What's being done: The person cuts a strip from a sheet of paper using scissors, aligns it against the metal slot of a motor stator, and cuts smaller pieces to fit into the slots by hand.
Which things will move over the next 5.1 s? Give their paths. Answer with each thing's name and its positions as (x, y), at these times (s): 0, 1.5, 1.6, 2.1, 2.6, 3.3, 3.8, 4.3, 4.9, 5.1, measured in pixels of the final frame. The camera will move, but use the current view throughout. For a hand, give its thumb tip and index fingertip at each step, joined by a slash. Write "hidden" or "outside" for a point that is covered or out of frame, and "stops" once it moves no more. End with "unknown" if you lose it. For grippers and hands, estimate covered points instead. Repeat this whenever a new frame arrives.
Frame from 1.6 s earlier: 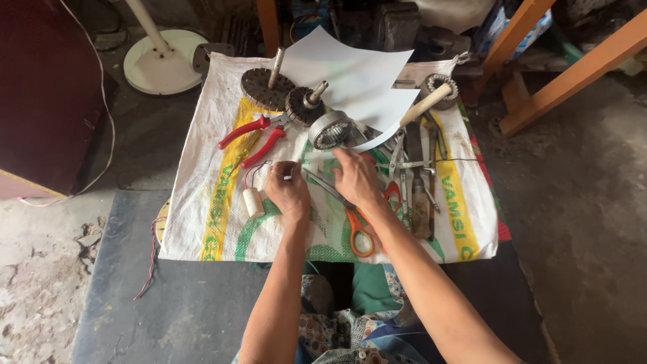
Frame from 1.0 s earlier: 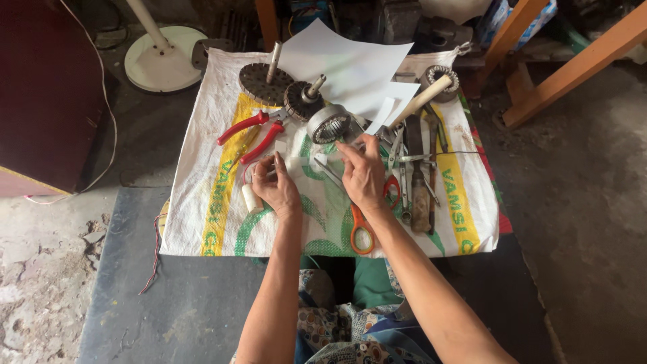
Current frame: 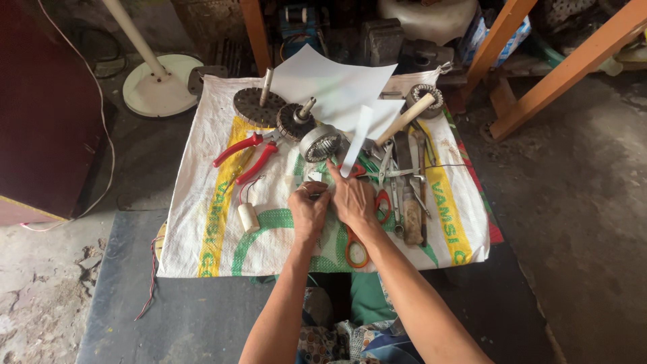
long white paper strip: (357, 142) (358, 137) (358, 137) (359, 136) (361, 136) (361, 137) (339, 143) (346, 144) (343, 147) (339, 149)
left hand: (326, 191)/(326, 186) (323, 191)/(324, 186) (323, 190)/(324, 185) (323, 191)/(324, 186) (325, 190)/(325, 186) (324, 190)/(325, 186) (325, 193)/(325, 186) (313, 213)/(308, 211) (310, 206)/(303, 200) (310, 209)/(306, 211)
right hand: (340, 186)/(334, 159) (340, 182)/(343, 151) (338, 183)/(342, 151) (339, 184)/(344, 149) (339, 186)/(345, 148) (342, 184)/(346, 146) (342, 175)/(338, 163) (353, 178)/(351, 167) (349, 178)/(347, 169) (348, 179)/(337, 173)

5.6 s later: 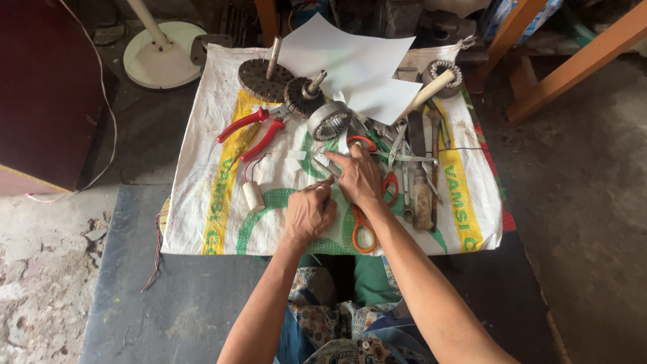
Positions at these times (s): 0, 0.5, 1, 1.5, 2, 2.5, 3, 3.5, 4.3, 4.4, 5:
long white paper strip: (344, 133) (344, 133) (340, 138) (366, 137) (376, 131) (380, 132) (380, 134) (378, 133) (371, 127) (369, 122) (363, 125)
small white paper piece: (321, 159) (321, 159) (319, 157) (328, 162) (340, 154) (335, 151) (334, 154) (333, 153) (333, 154) (331, 153) (326, 156)
left hand: (330, 200)/(326, 199) (325, 192)/(319, 188) (320, 189)/(316, 185) (324, 167)/(321, 161) (327, 161)/(327, 161) (327, 158)/(324, 161) (327, 160)/(326, 156) (328, 158)/(329, 158) (325, 160)/(323, 164) (324, 159)/(320, 163) (319, 160)/(316, 163)
right hand: (348, 165)/(331, 149) (348, 167)/(329, 153) (346, 167)/(325, 156) (349, 155)/(370, 124) (352, 152)/(374, 125) (343, 157)/(351, 137) (343, 156)/(348, 144) (341, 156)/(346, 142) (347, 199)/(357, 182) (350, 214)/(357, 195) (368, 229)/(375, 214)

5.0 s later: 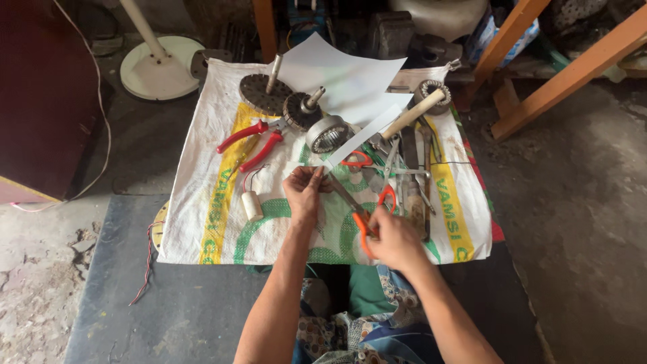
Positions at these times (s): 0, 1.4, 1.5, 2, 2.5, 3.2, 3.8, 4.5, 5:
long white paper strip: (364, 134) (371, 136) (371, 136) (369, 140) (370, 140) (371, 142) (372, 143) (374, 144) (376, 147)
large orange-handled scissors: (358, 210) (355, 199) stops
right hand: (368, 235)/(375, 221) (370, 215)/(365, 211) (372, 215)/(363, 209) (372, 213)/(362, 207) (372, 211)/(364, 206) (369, 211)/(363, 208) (368, 217)/(366, 214) (368, 220)/(366, 212) (367, 222)/(364, 211)

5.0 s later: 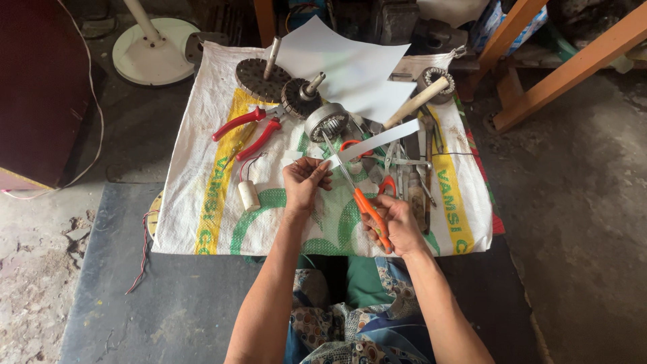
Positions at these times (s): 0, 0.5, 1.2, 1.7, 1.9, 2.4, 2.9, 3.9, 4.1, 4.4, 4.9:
long white paper strip: (376, 141) (377, 142) (371, 146) (375, 154) (374, 157) (380, 157) (384, 159) (380, 133) stops
large orange-handled scissors: (358, 191) (358, 192) (359, 202) (350, 203) stops
small white paper piece: (334, 161) (335, 162) (310, 154) hidden hidden hidden hidden (339, 155) stops
left hand: (327, 163)/(325, 166) (327, 164)/(327, 167) (304, 161)/(302, 152) (296, 150)/(291, 157) (297, 149)/(293, 155) (318, 150)/(315, 152) (331, 158)/(325, 160) (336, 161)/(331, 157) (333, 161)/(329, 153) (335, 164)/(331, 156) (336, 165)/(333, 156)
right hand: (366, 218)/(363, 206) (367, 218)/(364, 205) (376, 222)/(371, 207) (347, 167)/(356, 155) (340, 168)/(352, 151) (348, 160)/(350, 157) (349, 160)/(353, 159) (351, 155)/(350, 155) stops

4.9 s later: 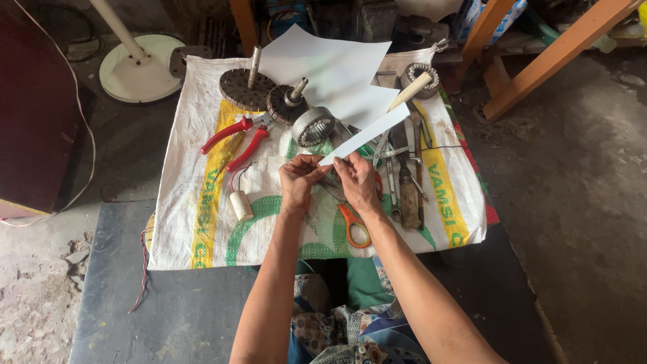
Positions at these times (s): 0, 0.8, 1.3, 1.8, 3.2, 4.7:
long white paper strip: (365, 134) (366, 135) (365, 134) (344, 119) (344, 120) (361, 132)
large orange-handled scissors: (343, 205) (343, 205) (343, 205) (343, 205) (385, 200) (357, 190)
left hand: (326, 168)/(322, 160) (324, 163)/(325, 162) (324, 163)/(324, 160) (315, 158)/(312, 159) (313, 158)/(311, 157) (320, 163)/(319, 162)
right hand: (336, 160)/(335, 161) (335, 158)/(334, 160) (334, 157)/(335, 161) (327, 171)/(331, 167) (406, 227)/(397, 210) (372, 214)/(365, 200)

